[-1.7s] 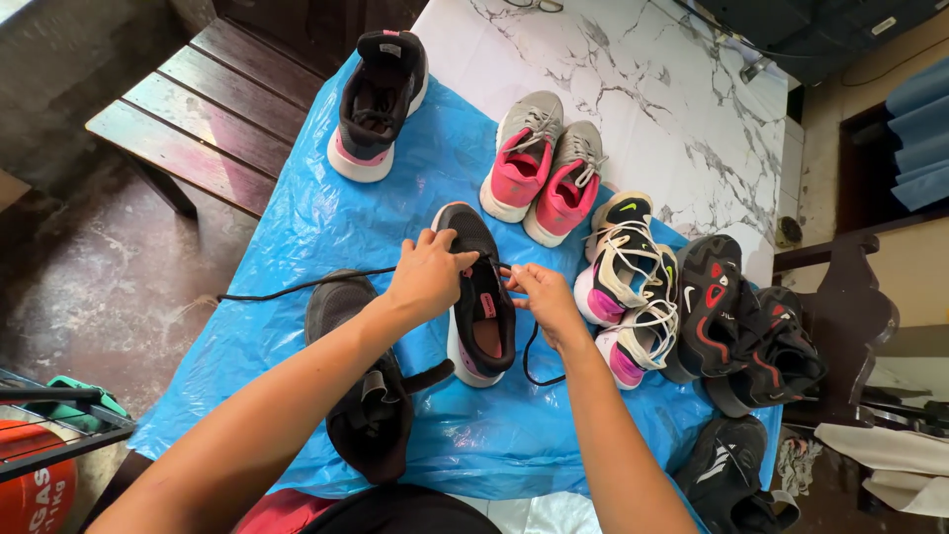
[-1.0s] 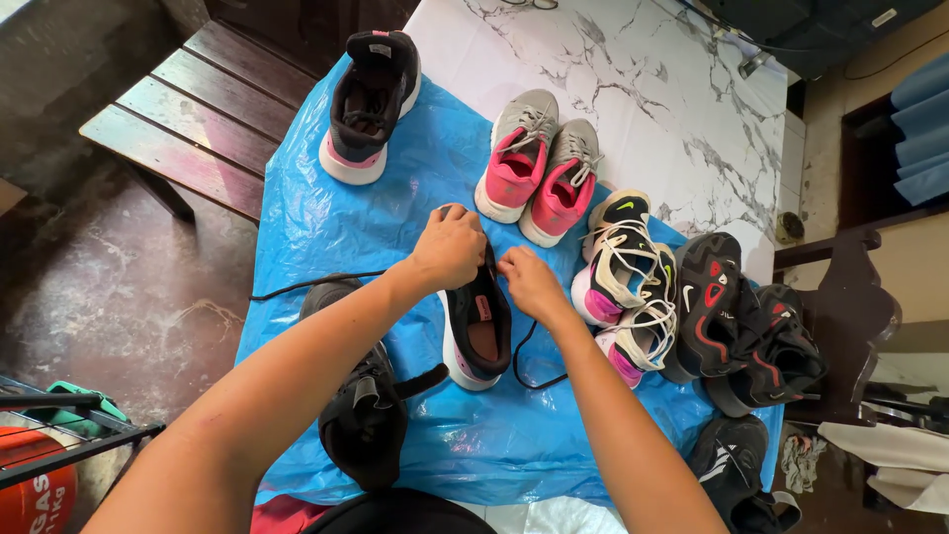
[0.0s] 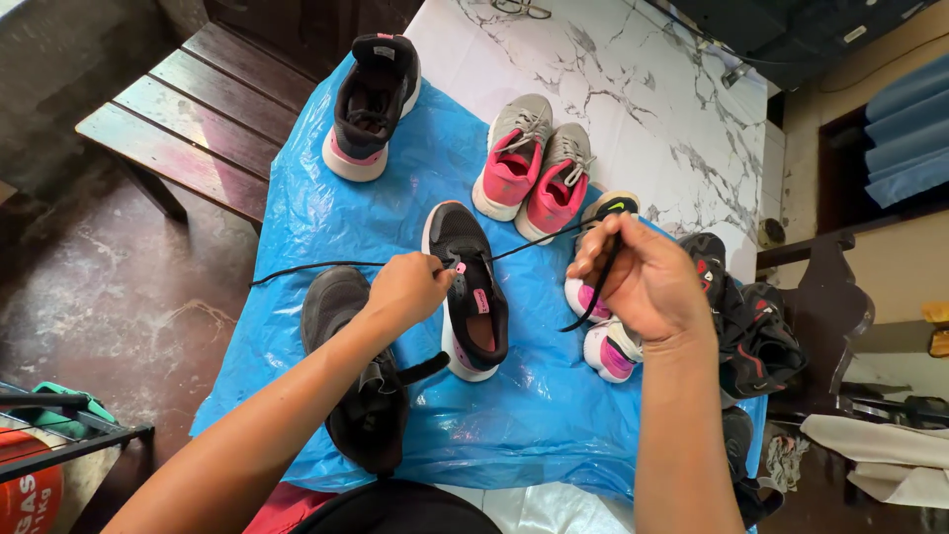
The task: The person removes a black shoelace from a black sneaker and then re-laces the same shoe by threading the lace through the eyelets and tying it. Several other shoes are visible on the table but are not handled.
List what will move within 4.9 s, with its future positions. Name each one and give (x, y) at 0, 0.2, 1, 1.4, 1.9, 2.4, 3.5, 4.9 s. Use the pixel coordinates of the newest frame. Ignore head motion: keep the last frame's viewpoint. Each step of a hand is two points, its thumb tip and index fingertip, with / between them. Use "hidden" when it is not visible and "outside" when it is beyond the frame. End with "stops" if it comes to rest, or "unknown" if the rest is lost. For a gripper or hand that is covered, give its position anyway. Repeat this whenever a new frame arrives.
black shoelace: (512, 251) (513, 249) (510, 257) (495, 240) (475, 252) (466, 263) (464, 270) (459, 273)
left hand: (453, 273)/(439, 281) (452, 273)/(439, 283) (519, 212)/(516, 216) (492, 248)/(483, 247) (469, 288)/(443, 275) (441, 283)/(441, 275) (451, 281)/(447, 281) (443, 269)/(441, 276)
right hand: (630, 216)/(611, 233) (679, 187)/(656, 199) (558, 195)/(547, 186) (512, 229)/(511, 230) (494, 250)/(496, 249) (471, 260)/(476, 260) (464, 270)/(468, 268) (457, 275)/(466, 271)

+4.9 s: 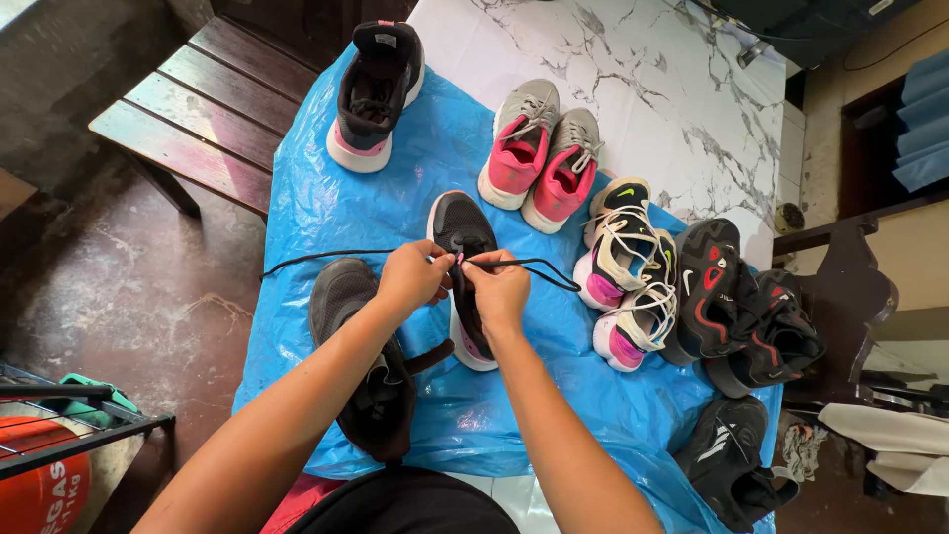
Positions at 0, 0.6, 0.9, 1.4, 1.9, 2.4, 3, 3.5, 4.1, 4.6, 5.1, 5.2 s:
black shoelace: (467, 261) (459, 256) (457, 256) (456, 256) (465, 253) (447, 259) (450, 264) (444, 272) (429, 256) (439, 261) stops
left hand: (451, 257)/(448, 265) (447, 269)/(444, 276) (445, 279)/(439, 279) (436, 287)/(420, 277) (443, 276)/(437, 274) (418, 314)/(398, 306) (428, 289)/(417, 292) (397, 321)/(388, 319) (409, 250)/(398, 243) (438, 234)/(424, 241) (459, 246)/(440, 246) (452, 241)/(436, 243)
right hand: (465, 263)/(474, 259) (454, 288)/(470, 279) (461, 284)/(474, 285) (462, 281)/(474, 283) (472, 292)/(481, 287) (470, 290)/(480, 285) (473, 288)/(483, 284) (473, 289)/(482, 284) (489, 271)/(494, 258) (459, 284)/(473, 251) stops

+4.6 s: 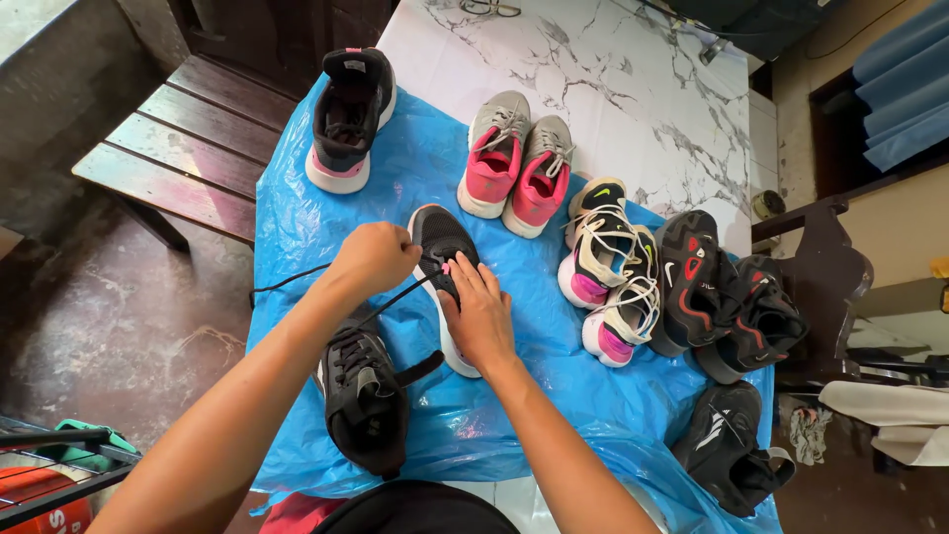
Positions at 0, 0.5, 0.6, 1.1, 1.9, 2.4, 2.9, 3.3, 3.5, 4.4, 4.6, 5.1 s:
black shoelace: (420, 276) (421, 278) (421, 276) (425, 277) (428, 245) (461, 244) (411, 276) (400, 262) (429, 264) (367, 261) stops
left hand: (416, 249)/(404, 258) (439, 260)/(421, 261) (433, 256)/(417, 259) (413, 243)/(404, 243) (444, 143)/(438, 142) outside outside (464, 157)/(458, 168) (443, 230)/(445, 218) (442, 262)/(439, 261) stops
right hand: (440, 296)/(452, 263) (440, 296)/(452, 265) (440, 296)/(451, 265) (435, 257)/(436, 253) (431, 176)/(437, 161) (466, 199)/(463, 185) (466, 261)/(475, 234) (460, 281)/(473, 258) (451, 282)/(462, 263) (466, 261)/(460, 264) stops

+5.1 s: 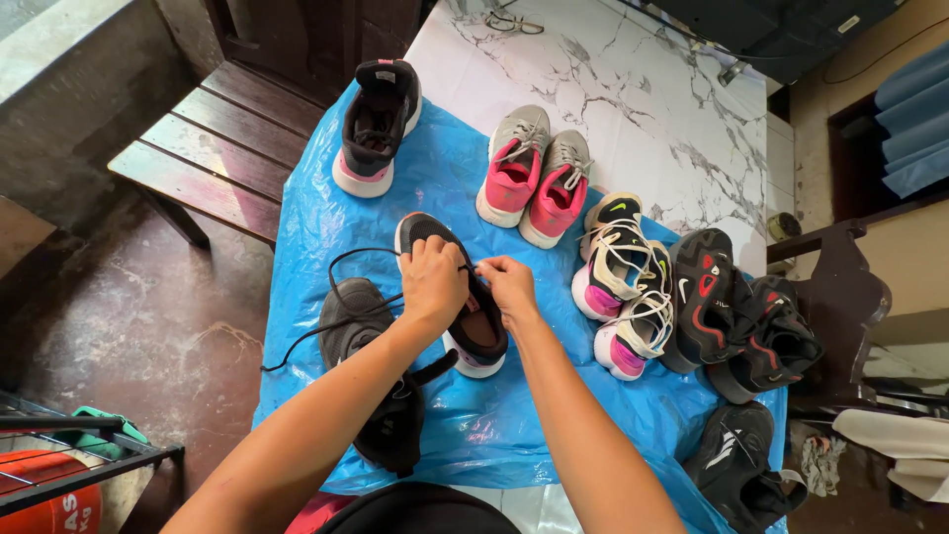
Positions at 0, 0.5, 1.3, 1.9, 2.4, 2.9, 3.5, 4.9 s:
black sneaker with white sole and pink accents: (457, 295) (462, 292) (461, 293) (464, 294) (467, 297) (465, 286) (490, 246) (482, 246)
black shoelace: (383, 255) (488, 256) (494, 249) (496, 252) (503, 258) (441, 268) (453, 239) (449, 232)
left hand: (461, 270)/(456, 261) (472, 267)/(467, 242) (556, 214)/(554, 211) (482, 261)/(485, 249) (487, 274)/(475, 267) (463, 300)/(447, 330) (465, 268)/(451, 279) (452, 272)/(438, 277)
right hand: (482, 261)/(477, 264) (519, 245)/(520, 247) (477, 268)/(484, 262) (500, 247)/(491, 249) (495, 271)/(494, 267) (502, 262)/(496, 264) (523, 252)/(523, 243) (537, 246)/(538, 241)

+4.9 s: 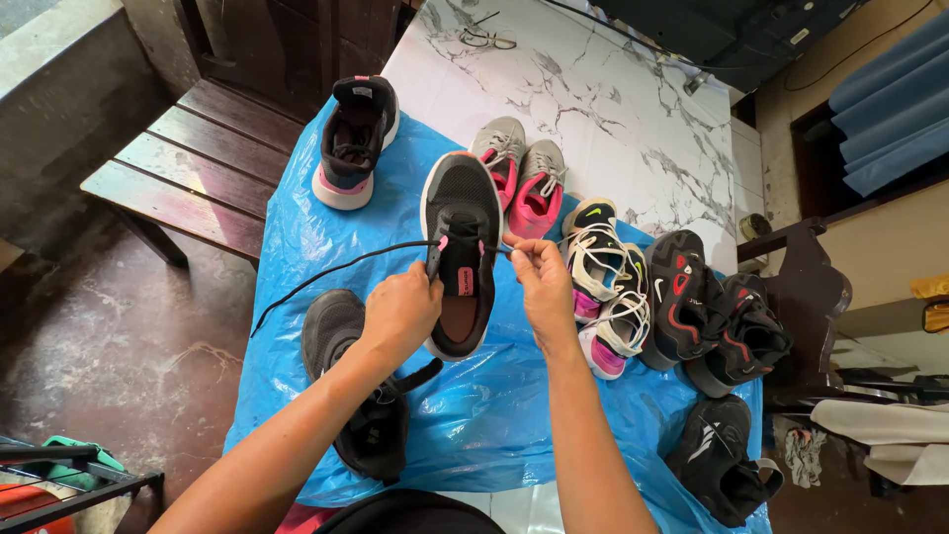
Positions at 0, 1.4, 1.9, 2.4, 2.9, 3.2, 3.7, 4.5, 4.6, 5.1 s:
black sneaker with white sole and pink accents: (461, 255) (441, 297) stops
black shoelace: (430, 243) (442, 269) (441, 270) (464, 281) (449, 273) (461, 273) (482, 270) (459, 275) (450, 273) (433, 286)
left hand: (435, 282)/(422, 287) (410, 272)/(419, 268) (420, 275)/(418, 270) (423, 279)/(411, 286) (444, 302)/(422, 306) (430, 310)/(423, 309) (425, 315)/(420, 311) (443, 296)/(424, 286) (442, 298)/(424, 283) (425, 299)/(415, 285)
right hand: (516, 254)/(517, 249) (467, 269)/(466, 263) (477, 267)/(478, 258) (504, 301)/(487, 311) (481, 275)/(475, 276) (486, 265)/(486, 271) (657, 170)/(642, 184) (491, 244)/(484, 235) (468, 262)/(466, 261) (442, 289)/(441, 286)

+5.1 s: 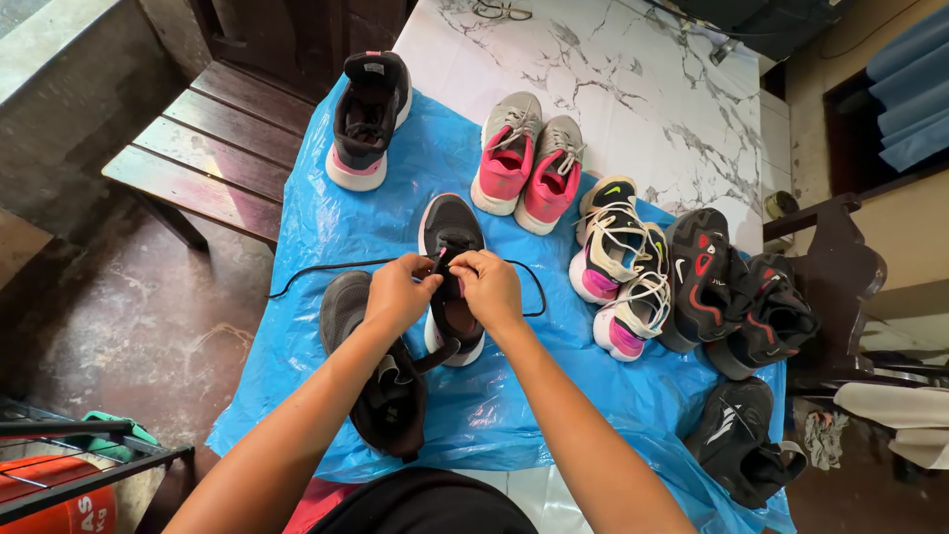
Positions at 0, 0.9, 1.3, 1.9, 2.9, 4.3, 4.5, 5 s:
black shoelace: (446, 264) (426, 263) (433, 262) (426, 262) (411, 267) (437, 259) (435, 257) (410, 264)
left hand: (439, 277)/(428, 263) (418, 277)/(418, 264) (425, 260)/(427, 263) (410, 260)/(404, 263) (379, 281)/(371, 286) (424, 273)/(412, 268) (413, 273)/(409, 270) (380, 296)/(366, 293)
right hand: (456, 267)/(455, 263) (428, 263)/(429, 264) (439, 260)/(442, 254) (463, 267)/(459, 254) (432, 278)/(442, 282) (430, 297)/(454, 274) stops

